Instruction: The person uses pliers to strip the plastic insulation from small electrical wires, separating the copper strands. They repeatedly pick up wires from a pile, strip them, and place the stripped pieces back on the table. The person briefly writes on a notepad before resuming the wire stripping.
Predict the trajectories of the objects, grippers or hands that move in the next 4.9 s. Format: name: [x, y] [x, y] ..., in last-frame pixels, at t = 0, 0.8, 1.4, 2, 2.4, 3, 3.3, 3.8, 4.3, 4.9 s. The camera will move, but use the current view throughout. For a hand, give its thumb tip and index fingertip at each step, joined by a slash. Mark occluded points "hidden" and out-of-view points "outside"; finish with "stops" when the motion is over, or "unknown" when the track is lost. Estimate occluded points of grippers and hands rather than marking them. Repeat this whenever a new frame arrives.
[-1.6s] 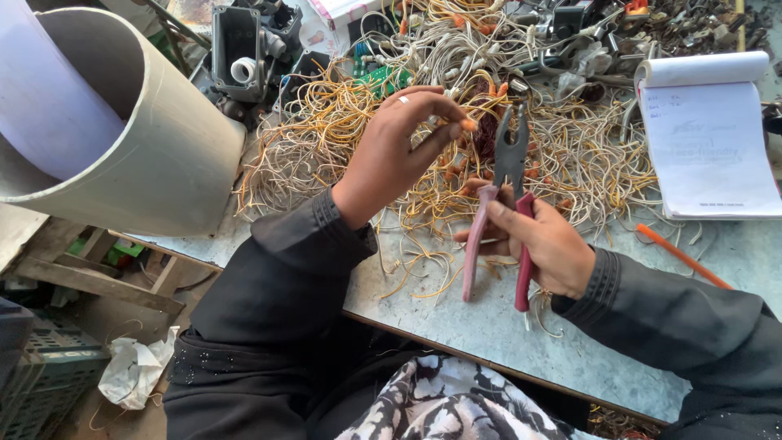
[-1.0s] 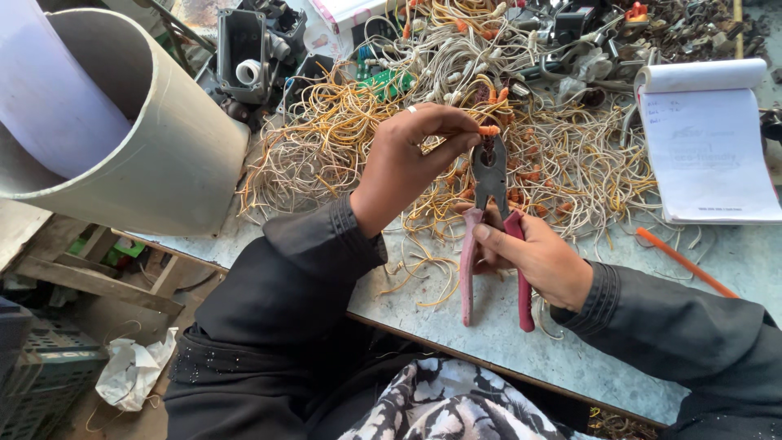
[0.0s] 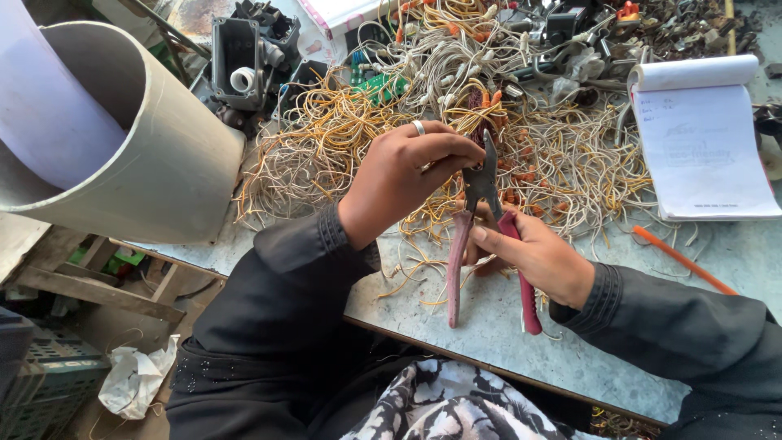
pliers with pink and red handles: [484, 218] [488, 217] [495, 220] [552, 230] [565, 246] [579, 262] [522, 241] [481, 217] [477, 226] [477, 225]
left hand: [469, 162]/[479, 154] [466, 180]/[485, 167] [471, 179]/[488, 166] [512, 162]/[525, 147] [630, 147]/[630, 140] [528, 117]/[545, 96] [444, 117]/[466, 100] [318, 54]/outside [426, 130]/[433, 111] [432, 137]/[424, 117]
right hand: [479, 231]/[464, 231] [483, 225]/[458, 216] [488, 234]/[463, 239] [531, 242]/[523, 248] [666, 315]/[650, 314] [570, 264]/[539, 261] [509, 245]/[480, 248] [470, 225]/[443, 230] [466, 229]/[440, 237] [466, 228]/[440, 235]

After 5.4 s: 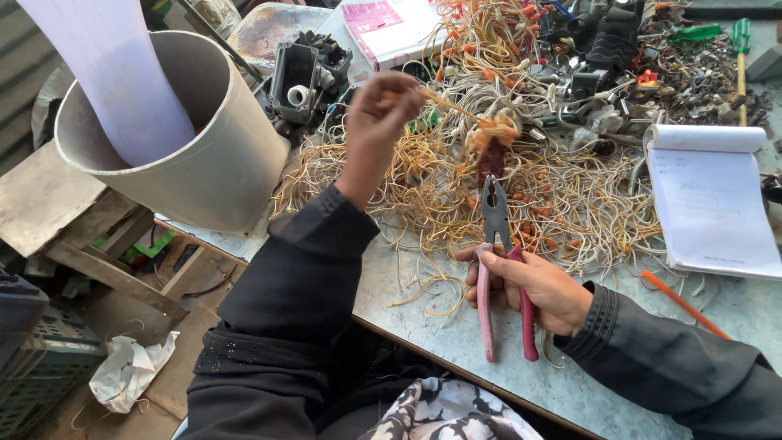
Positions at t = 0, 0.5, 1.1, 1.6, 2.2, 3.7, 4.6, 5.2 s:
pliers with pink and red handles: [499, 249] [501, 251] [501, 251] [499, 249] [507, 241] [513, 242] [521, 215] [520, 227]
thin wire with orange connector: [422, 93] [437, 108] [437, 101] [484, 142] [511, 182] [512, 196] hidden hidden
left hand: [418, 102]/[415, 89] [438, 116]/[446, 98] [432, 109]/[453, 99] [467, 144]/[474, 114] [498, 189]/[513, 178] [501, 200]/[512, 192] [438, 113]/[451, 97] [469, 147]/[478, 127]
right hand: [490, 251]/[463, 257] [489, 251]/[463, 256] [490, 251]/[463, 256] [495, 256]/[466, 245] [504, 248]/[478, 241] [506, 244]/[473, 231] [514, 247]/[522, 180] [546, 223]/[524, 187]

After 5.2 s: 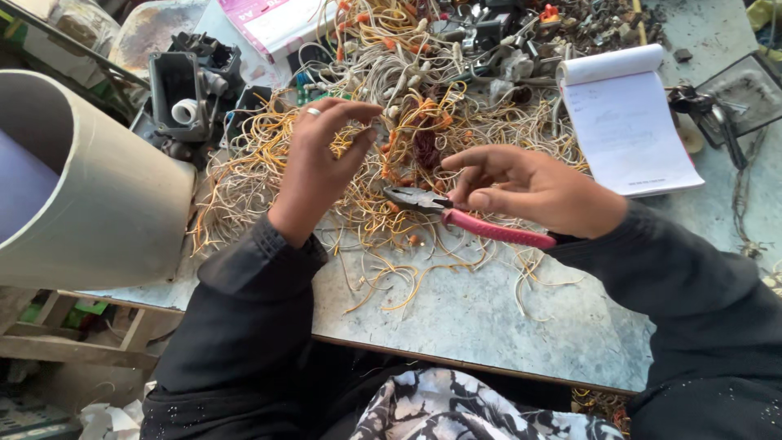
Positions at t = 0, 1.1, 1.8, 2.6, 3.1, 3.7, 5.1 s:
white notepad: [626, 122] [613, 125] [507, 211] [492, 205] [481, 197] [471, 199] [463, 194]
orange pen: [609, 243] [609, 243] [609, 243] [609, 243] [609, 243] [613, 216] [486, 195]
left hand: [381, 138]/[384, 114] [438, 204]/[447, 172] [453, 226]/[422, 114] [442, 193]/[430, 132] [417, 172]/[410, 126] [413, 168]/[396, 116] [416, 176]/[402, 121]
right hand: [474, 205]/[446, 169] [621, 104]/[665, 56] [531, 156]/[523, 107] [499, 152]/[498, 138] [569, 181]/[575, 166] [636, 261]/[650, 242] [456, 190]/[449, 180]

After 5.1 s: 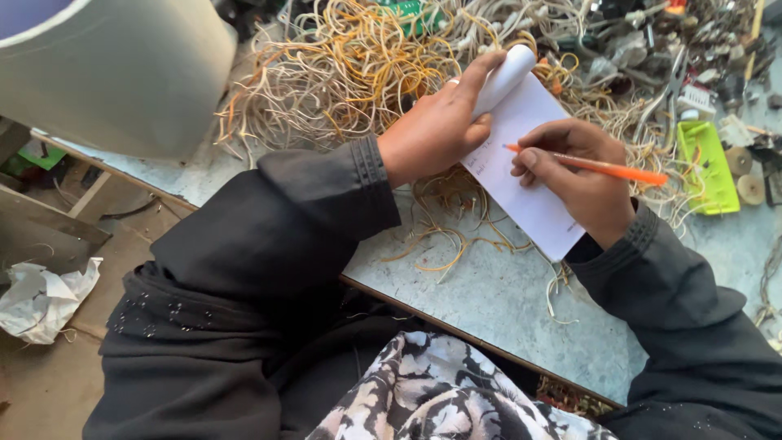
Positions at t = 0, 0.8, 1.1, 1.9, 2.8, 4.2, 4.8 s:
white notepad: [532, 159] [537, 158] [539, 158] [541, 158] [662, 129] outside outside
orange pen: [586, 165] [567, 179] [568, 179] [570, 174] [539, 199] hidden [727, 108]
left hand: [486, 123]/[496, 51] [492, 135]/[501, 57] [492, 135]/[504, 57] [491, 137]/[501, 59] [511, 96]/[509, 43] [476, 51]/outside [443, 91]/[470, 94]
right hand: [538, 150]/[528, 138] [511, 170]/[512, 163] [512, 172]/[512, 164] [513, 168]/[513, 162] [522, 185]/[526, 126] [667, 120]/[673, 99] [542, 188]/[535, 163]

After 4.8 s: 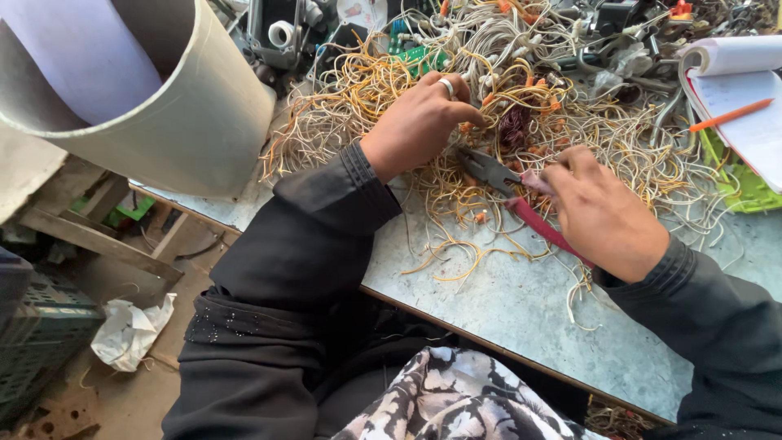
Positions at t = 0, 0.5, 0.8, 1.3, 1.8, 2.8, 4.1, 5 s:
pliers with pink and red handles: [523, 196] [547, 143] [550, 171] [549, 180] [557, 172] [542, 179] [538, 184] [515, 194]
thin wire with orange connector: [467, 125] [464, 58] [462, 54] [484, 90] [516, 129] [517, 125] hidden hidden
thin wire with orange connector: hidden hidden hidden hidden hidden hidden [471, 76] [500, 111]
left hand: [457, 121]/[481, 120] [466, 71]/[473, 58] [466, 68]/[472, 38] [483, 90]/[485, 75] [508, 134]/[512, 119] [507, 132]/[510, 120] [467, 85]/[469, 73] [488, 111]/[498, 98]
right hand: [557, 198]/[547, 176] [587, 164]/[580, 130] [559, 181]/[537, 178] [556, 178]/[525, 213] [557, 170]/[523, 199] [630, 151]/[486, 186] [519, 209]/[487, 195] [511, 213]/[483, 211]

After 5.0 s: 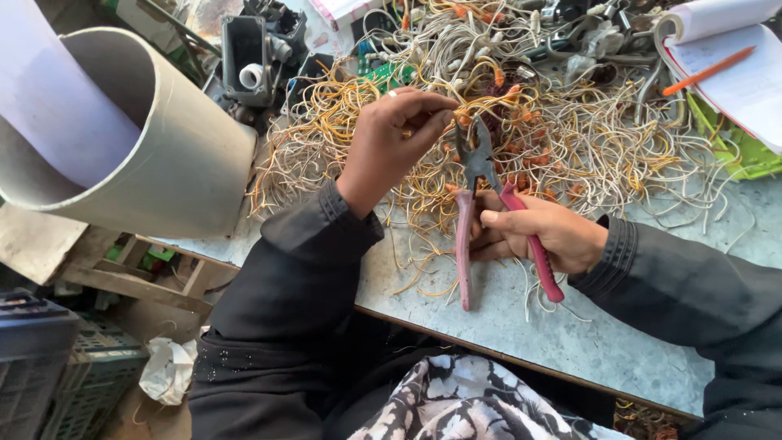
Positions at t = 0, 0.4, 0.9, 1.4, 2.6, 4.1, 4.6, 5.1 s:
pliers with pink and red handles: [486, 196] [485, 197] [490, 193] [496, 187] [499, 185] [494, 188] [493, 187] [501, 184]
thin wire with orange connector: [458, 115] [465, 122] [478, 142] [471, 136] [452, 110] hidden hidden hidden
left hand: [446, 117]/[453, 103] [457, 121]/[465, 109] [471, 148]/[481, 138] [471, 148]/[478, 129] [451, 119]/[452, 102] [465, 83]/[464, 72] [431, 68]/[446, 53] [503, 72]/[515, 66]
right hand: [487, 214]/[462, 214] [488, 217]/[458, 216] [494, 209]/[455, 198] [493, 204]/[462, 190] [486, 204]/[473, 208] [489, 195]/[457, 196] [490, 194]/[462, 200] [498, 190]/[472, 203]

